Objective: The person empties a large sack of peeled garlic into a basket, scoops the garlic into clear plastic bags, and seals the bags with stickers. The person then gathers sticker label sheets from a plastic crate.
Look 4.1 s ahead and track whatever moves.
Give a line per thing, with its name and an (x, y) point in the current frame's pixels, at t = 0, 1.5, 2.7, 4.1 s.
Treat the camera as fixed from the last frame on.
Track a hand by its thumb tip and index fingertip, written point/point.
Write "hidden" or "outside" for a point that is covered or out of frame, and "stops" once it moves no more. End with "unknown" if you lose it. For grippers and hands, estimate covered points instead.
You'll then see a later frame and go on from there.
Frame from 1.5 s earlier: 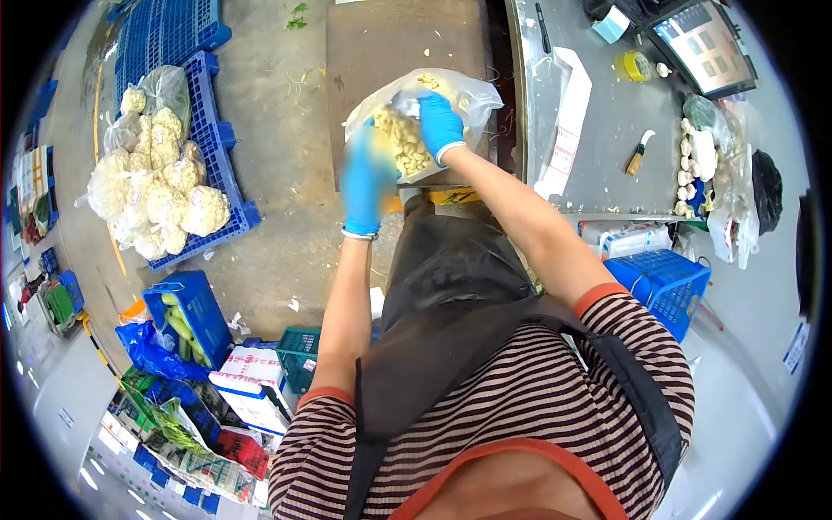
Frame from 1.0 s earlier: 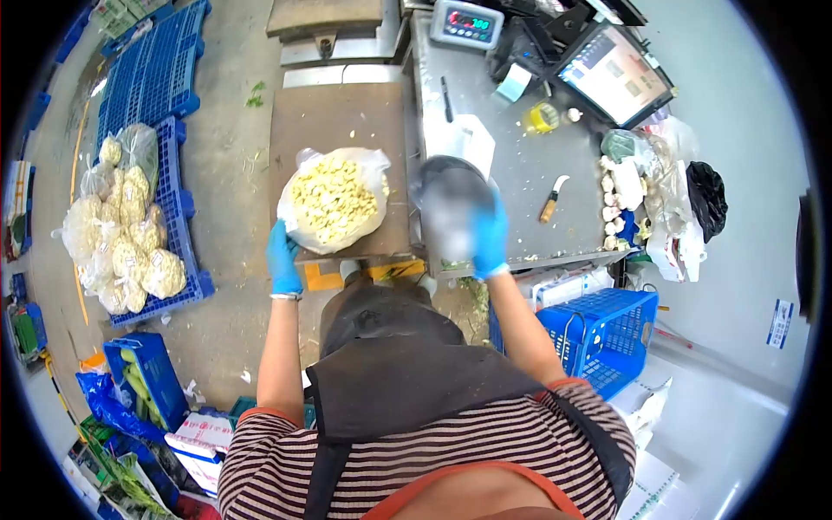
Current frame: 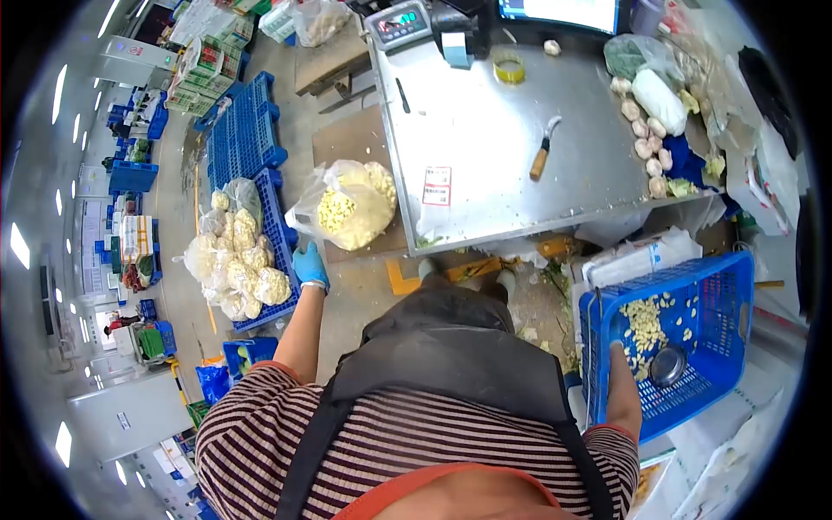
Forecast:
clear plastic bag of peeled garlic: (348, 204) (339, 204) (317, 200) (342, 204)
left hand: (311, 244)/(303, 247) (282, 232)/(287, 230) (282, 238)/(290, 238) (326, 230)/(328, 230)
right hand: (608, 312)/(613, 307) (341, 212)/(343, 206) (606, 256)/(623, 244) (351, 177)/(356, 175)

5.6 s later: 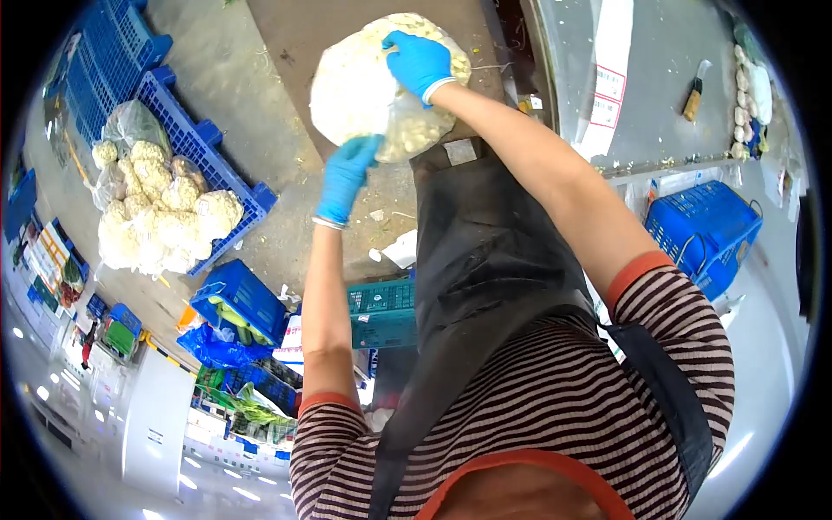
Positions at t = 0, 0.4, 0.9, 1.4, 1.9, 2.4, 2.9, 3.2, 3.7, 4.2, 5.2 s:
clear plastic bag of peeled garlic: (387, 88) (391, 83) (392, 86) (392, 86) (392, 86) (392, 86) (392, 86) (392, 86) (386, 86) (389, 89) (211, 281)
white strip of label backing paper: (610, 71) (610, 71) (610, 71) (621, 72) (616, 70) (617, 76) (622, 66) (621, 59) stops
red-bordered barcode sticker: (603, 112) (603, 112) (603, 112) (612, 122) (624, 125) (625, 127) (727, 91) (529, 2) (402, 88) (326, 139) (192, 275)
left hand: (390, 147)/(381, 155) (422, 155)/(411, 137) (615, 125)/(586, 94) (618, 115)/(608, 102) (626, 121)/(617, 105) (622, 121)/(618, 104) (600, 116)/(575, 70) (429, 94)/(413, 64) (405, 166)/(409, 154) (392, 134)/(374, 126) (176, 298)/(190, 303)
right hand: (393, 52)/(388, 44) (418, 61)/(413, 44) (641, 108)/(637, 93) (626, 105)/(620, 96) (634, 110)/(631, 99) (631, 114)/(632, 100) (732, 104)/(726, 103) (559, 14)/(558, 2) (428, 105)/(404, 90) (346, 84)/(349, 43) (396, 91)/(400, 69)

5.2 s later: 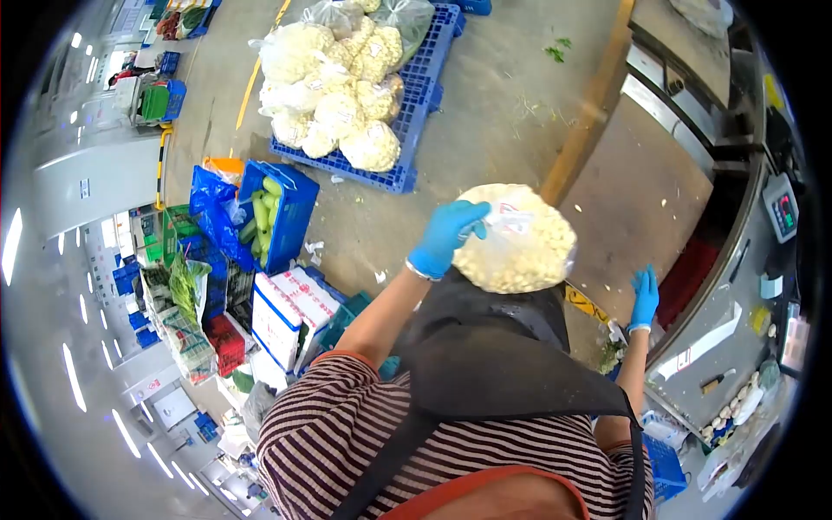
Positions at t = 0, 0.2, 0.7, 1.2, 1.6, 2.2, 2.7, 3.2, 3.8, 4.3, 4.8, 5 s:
clear plastic bag of peeled garlic: (515, 239) (373, 153) (276, 60) (304, 67) (304, 67) hidden hidden hidden hidden hidden hidden hidden
small steel bowl: hidden hidden hidden hidden (627, 478) (627, 478) (627, 478) (627, 478) (632, 479) (705, 440) (716, 418) (716, 418)
curved knife with wooden handle: (718, 381) (718, 381) (718, 381) (718, 381) (718, 381) (718, 381) (717, 389) (717, 391) (717, 385) (723, 380) (717, 407) (682, 437)
red-bordered barcode sticker: (511, 217) (363, 138) hidden hidden hidden hidden hidden hidden hidden hidden hidden hidden
left hand: (484, 208)/(481, 225) (336, 131)/(340, 145) (289, 97)/(289, 96) (500, 244)/(502, 244) (544, 342)/(542, 341) (646, 426)/(646, 419) (707, 407)/(710, 393) (708, 408)/(709, 397) (711, 399)/(711, 393) (714, 397)/(714, 387) (711, 419)/(712, 410) (676, 463)/(679, 458)
right hand: (647, 274)/(650, 264) (593, 277)/(596, 268) (541, 285)/(545, 277) (512, 365)/(517, 359) (476, 424)/(477, 419) (605, 464)/(610, 458) (653, 485)/(659, 476) (631, 489)/(623, 497) (638, 481)/(636, 482) (698, 454)/(719, 452) (687, 455)/(696, 449) (683, 477)/(690, 467)

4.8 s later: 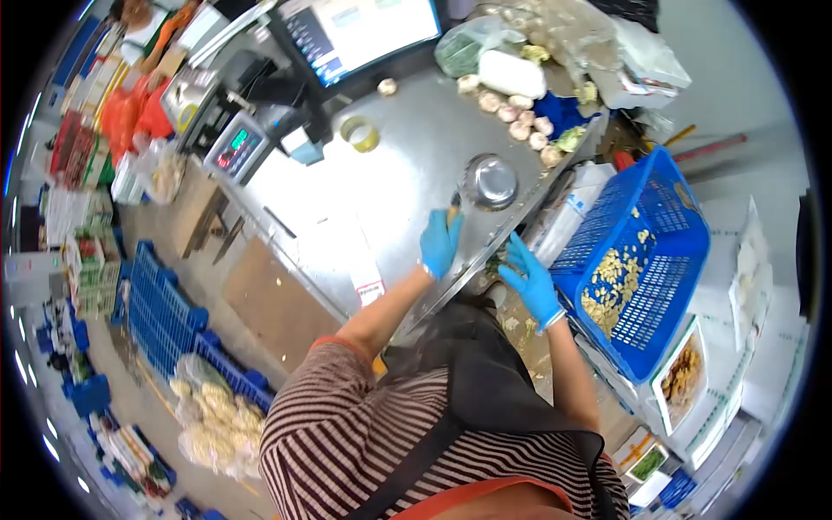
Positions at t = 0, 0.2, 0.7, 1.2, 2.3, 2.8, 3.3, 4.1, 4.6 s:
curved knife with wooden handle: (455, 201) (484, 272) (537, 430) (519, 492) (569, 518) outside outside (669, 473) (677, 431)
left hand: (460, 221)/(451, 219) (507, 299)/(509, 286) (519, 384)/(524, 379) (567, 467)/(569, 462) unknown
right hand: (503, 271)/(514, 236) (518, 297)/(520, 267) (555, 429)/(550, 411) (535, 497)/(538, 484) (578, 518)/(582, 513) outside (638, 519)/(638, 515) (673, 469)/(673, 467) (685, 430)/(682, 426)

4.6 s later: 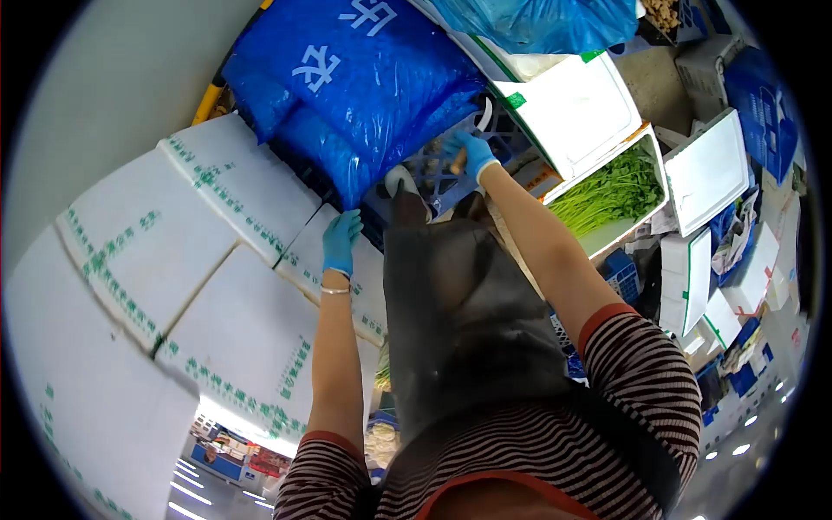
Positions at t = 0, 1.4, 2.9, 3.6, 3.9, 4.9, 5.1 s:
large blue sack of peeled garlic: (358, 71) (407, 127) (394, 371) (432, 452) (434, 499) (297, 485) (279, 474)
left hand: (350, 213)/(356, 211) (402, 194)/(396, 189) (300, 389)/(325, 359) (452, 496)/(437, 479) (481, 492)/(468, 485) (363, 490)/(353, 484) (339, 479)/(331, 473)
right hand: (458, 131)/(451, 132) (488, 180)/(478, 175) (636, 240)/(617, 224) (608, 343)/(569, 301) (434, 507)/(394, 490) (254, 450)/(255, 445) (242, 450)/(240, 443)

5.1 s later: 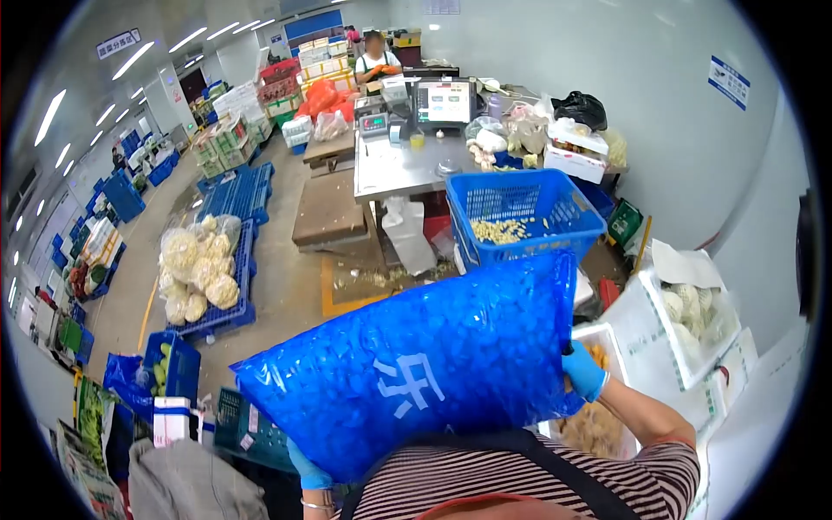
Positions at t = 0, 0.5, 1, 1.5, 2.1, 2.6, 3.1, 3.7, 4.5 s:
curved knife with wooden handle: hidden hidden (495, 160) (524, 186) (534, 190) hidden hidden (528, 167) (529, 161)
large blue sack of peeled garlic: (422, 361) (422, 206) (436, 160) (464, 173) (461, 201) (461, 199) (456, 191) (486, 132) (509, 154)
left hand: (295, 427)/(309, 409) (321, 243)/(334, 238) (343, 175)/(354, 179) (402, 137)/(410, 150) (412, 143)/(419, 155) (413, 143)/(420, 155) (416, 134)/(419, 150) (501, 117)/(510, 116) (517, 125)/(522, 131)
right hand: (550, 360)/(543, 346) (516, 212)/(512, 212) (484, 159)/(485, 161) (516, 191)/(515, 192) (533, 189)/(532, 197) (514, 200)/(514, 210) (524, 221)/(522, 226) (525, 165)/(519, 168) (518, 157)/(522, 158)

